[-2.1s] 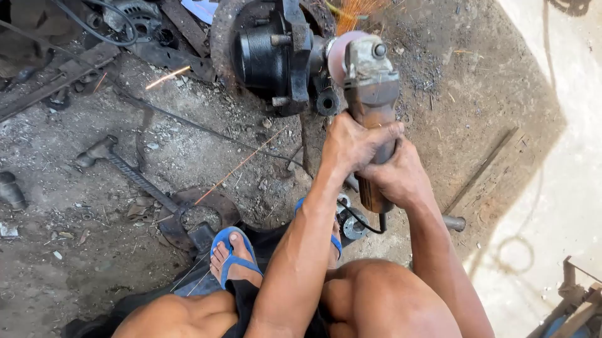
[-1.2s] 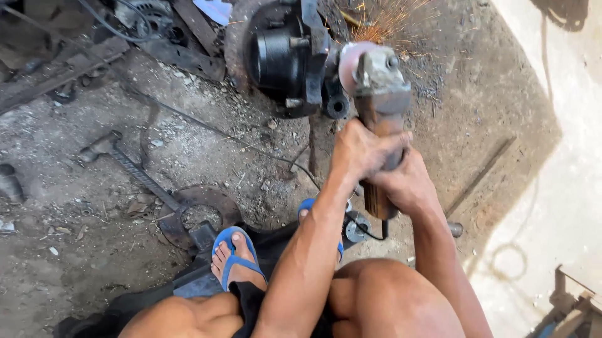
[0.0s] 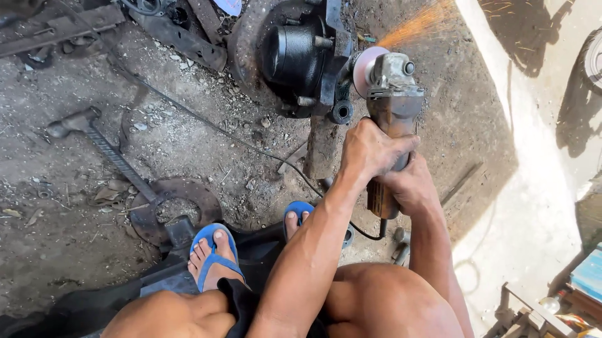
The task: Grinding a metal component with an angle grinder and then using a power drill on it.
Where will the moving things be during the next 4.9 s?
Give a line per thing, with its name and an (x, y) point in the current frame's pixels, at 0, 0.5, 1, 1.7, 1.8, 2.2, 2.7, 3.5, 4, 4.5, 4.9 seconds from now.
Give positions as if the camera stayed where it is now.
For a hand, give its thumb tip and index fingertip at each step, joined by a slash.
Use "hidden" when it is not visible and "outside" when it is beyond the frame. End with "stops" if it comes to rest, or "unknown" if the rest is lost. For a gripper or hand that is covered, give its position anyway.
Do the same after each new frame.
angle grinder with pink disc: (392, 126) (389, 123) (391, 120) (393, 119) (391, 119) (394, 120) (406, 130) (394, 120) (397, 131) stops
left hand: (418, 143)/(379, 136) (412, 137)/(376, 133) (413, 138)/(382, 132) (415, 135)/(381, 129) (416, 136)/(382, 130) (417, 134)/(381, 128) (429, 146)/(391, 136) (414, 132)/(377, 126) (423, 146)/(387, 140) stops
right hand: (365, 174)/(378, 166) (360, 167)/(375, 159) (361, 168)/(377, 160) (363, 164)/(376, 157) (361, 164)/(374, 156) (364, 165)/(377, 157) (367, 171)/(383, 159) (360, 162)/(376, 153) (357, 166)/(375, 154) (358, 173)/(376, 159) (360, 171)/(377, 155)

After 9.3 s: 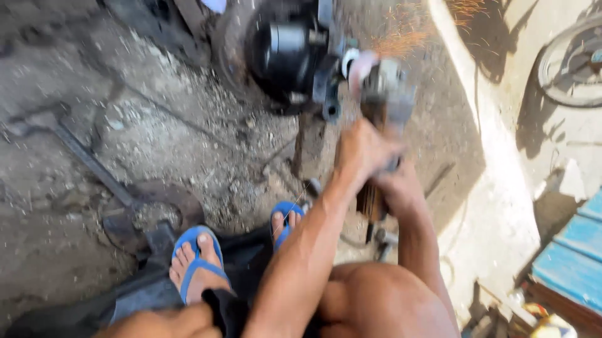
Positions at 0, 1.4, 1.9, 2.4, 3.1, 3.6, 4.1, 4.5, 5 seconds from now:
left hand: (404, 146)/(373, 145) (415, 138)/(373, 134) (410, 138)/(370, 137) (414, 146)/(370, 146) (408, 143)/(371, 140) (408, 146)/(375, 146) (408, 140)/(377, 137) (413, 151)/(373, 145) (409, 145)/(366, 138)
right hand: (357, 173)/(369, 161) (389, 146)/(384, 125) (389, 146)/(384, 127) (389, 156)/(382, 137) (390, 147)/(381, 131) (387, 151)/(381, 137) (386, 141)/(380, 127) (390, 152)/(386, 137) (387, 156)/(377, 139)

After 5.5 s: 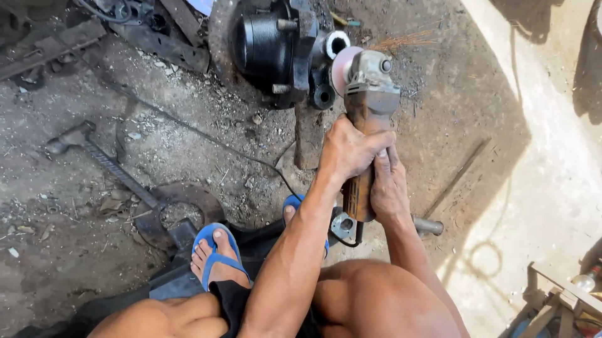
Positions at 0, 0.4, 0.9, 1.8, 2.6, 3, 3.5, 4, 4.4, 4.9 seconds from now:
angle grinder with pink disc: (369, 128) (371, 126) (373, 115) (373, 108) (368, 102) (367, 105) (386, 120) (378, 116) stops
left hand: (397, 138)/(362, 129) (405, 137)/(366, 135) (403, 128)/(371, 128) (406, 121)/(381, 125) (401, 112)/(367, 118) (400, 116)/(365, 113) (417, 135)/(381, 122) (415, 130)/(378, 120) (410, 129)/(371, 125) (412, 127)/(375, 126)
right hand: (383, 147)/(378, 128) (381, 146)/(375, 127) (387, 135)/(380, 122) (383, 130)/(381, 112) (380, 121)/(381, 105) (377, 122)/(379, 107) (388, 137)/(388, 119) (386, 138)/(386, 119) (391, 141)/(391, 123) (387, 142)/(394, 123)

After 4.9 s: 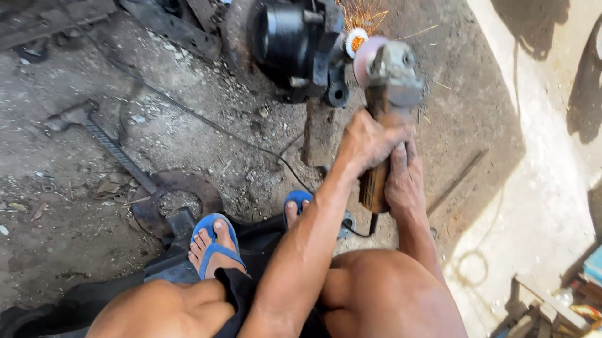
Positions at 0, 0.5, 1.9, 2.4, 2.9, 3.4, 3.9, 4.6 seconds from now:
angle grinder with pink disc: (388, 118) (380, 114) (383, 134) (380, 115) (381, 122) (387, 116) (388, 102) (392, 112)
left hand: (426, 129)/(386, 126) (415, 126)/(376, 121) (419, 144)/(374, 139) (417, 126)/(369, 119) (418, 130)/(375, 127) (422, 130)/(379, 125) (423, 119)/(385, 111) (424, 121)/(390, 123)
right hand: (398, 143)/(405, 124) (394, 138)/(396, 119) (398, 156)/(399, 137) (389, 141)/(389, 120) (391, 143)/(386, 126) (397, 139)/(395, 121) (395, 128)/(396, 110) (404, 134)/(397, 118)

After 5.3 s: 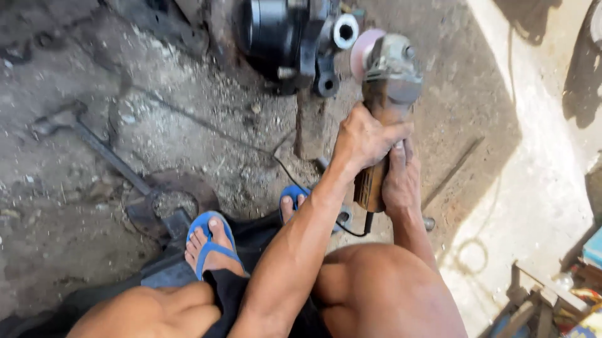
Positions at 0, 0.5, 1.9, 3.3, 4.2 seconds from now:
angle grinder with pink disc: (386, 115) (393, 90) (387, 101) (386, 109) (383, 92)
left hand: (419, 128)/(375, 116) (430, 105)/(389, 97) (421, 114)/(379, 104) (420, 117)/(381, 112) (418, 107)/(387, 108)
right hand: (398, 143)/(397, 123) (404, 109)/(390, 96) (400, 121)/(396, 107) (398, 128)/(393, 114) (388, 107)/(380, 94)

